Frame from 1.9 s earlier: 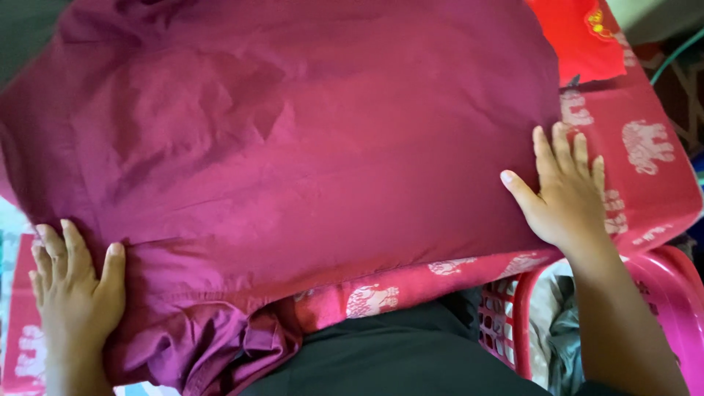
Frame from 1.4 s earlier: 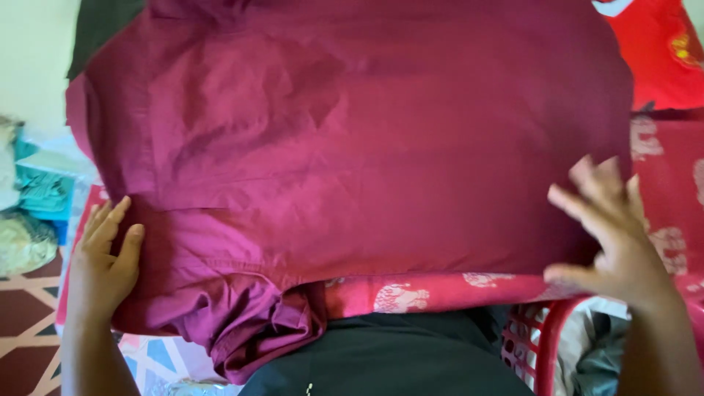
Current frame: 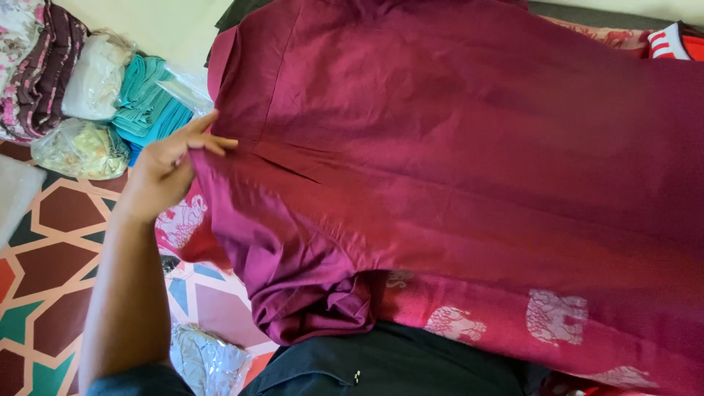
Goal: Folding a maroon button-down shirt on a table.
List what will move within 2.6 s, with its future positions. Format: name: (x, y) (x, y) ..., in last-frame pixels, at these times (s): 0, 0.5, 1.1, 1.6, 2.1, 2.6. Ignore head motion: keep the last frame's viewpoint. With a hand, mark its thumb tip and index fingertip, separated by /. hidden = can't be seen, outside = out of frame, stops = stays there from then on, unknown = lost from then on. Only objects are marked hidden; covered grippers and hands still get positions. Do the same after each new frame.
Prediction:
maroon button-down shirt: (451, 154) (456, 104) (453, 105) (437, 106) (450, 92) (453, 92)
left hand: (193, 162)/(217, 159) (241, 69)/(245, 69) (244, 76)/(250, 70) (238, 74)/(243, 67) (243, 73)/(242, 75) (256, 72)/(248, 77)

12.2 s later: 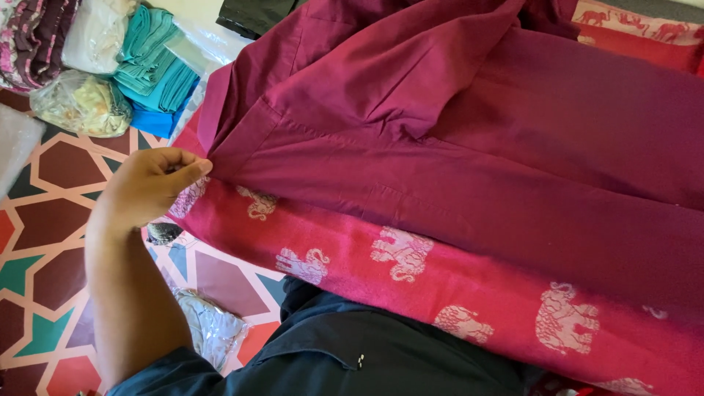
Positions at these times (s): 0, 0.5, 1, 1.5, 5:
maroon button-down shirt: (473, 148) (476, 148) (478, 147) (485, 147) (477, 117)
left hand: (206, 167)/(206, 178) (211, 165)/(207, 177) (374, 149)/(392, 140) (460, 212)/(477, 164) (384, 57)/(372, 33)

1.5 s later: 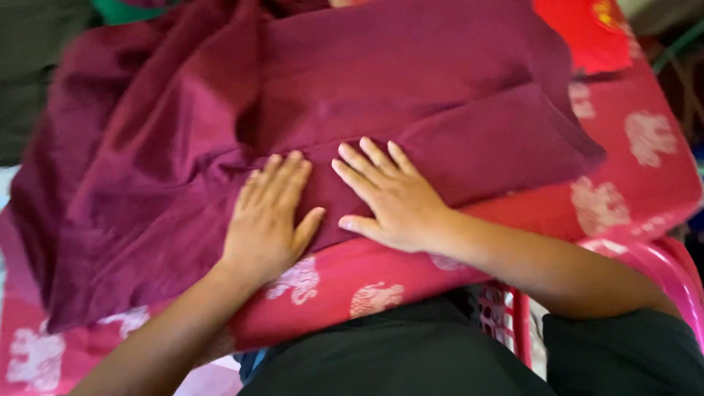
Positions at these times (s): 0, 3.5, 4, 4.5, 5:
maroon button-down shirt: (303, 148) (286, 125) (303, 146) (304, 130) (295, 133)
left hand: (322, 213)/(308, 165) (165, 127)/(132, 116) (194, 172)/(183, 146) (162, 123)/(147, 110) (290, 197)/(275, 165)

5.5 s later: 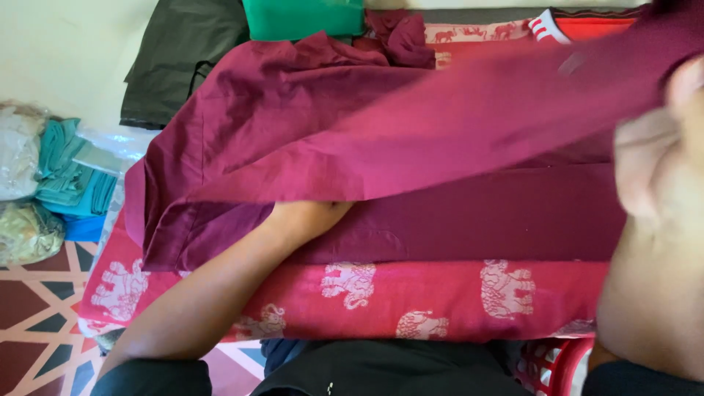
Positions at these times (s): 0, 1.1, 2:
left hand: (352, 200)/(343, 178) (300, 302)/(291, 256) (225, 270)/(206, 267)
right hand: (681, 81)/(662, 33) (670, 176)/(644, 191) (641, 175)/(646, 169)

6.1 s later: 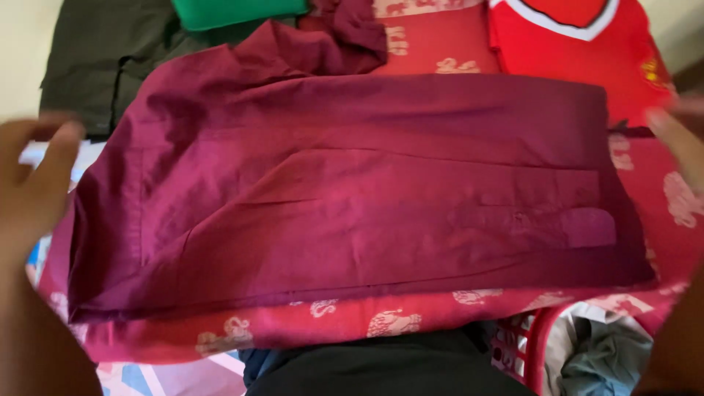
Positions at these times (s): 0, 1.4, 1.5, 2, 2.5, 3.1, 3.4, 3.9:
left hand: (68, 137)/(59, 145) (292, 59)/(286, 56) (287, 53)/(281, 49) (291, 80)/(290, 73) (301, 82)/(298, 78) (301, 103)/(306, 98) (301, 120)/(310, 115) (297, 66)/(296, 63)

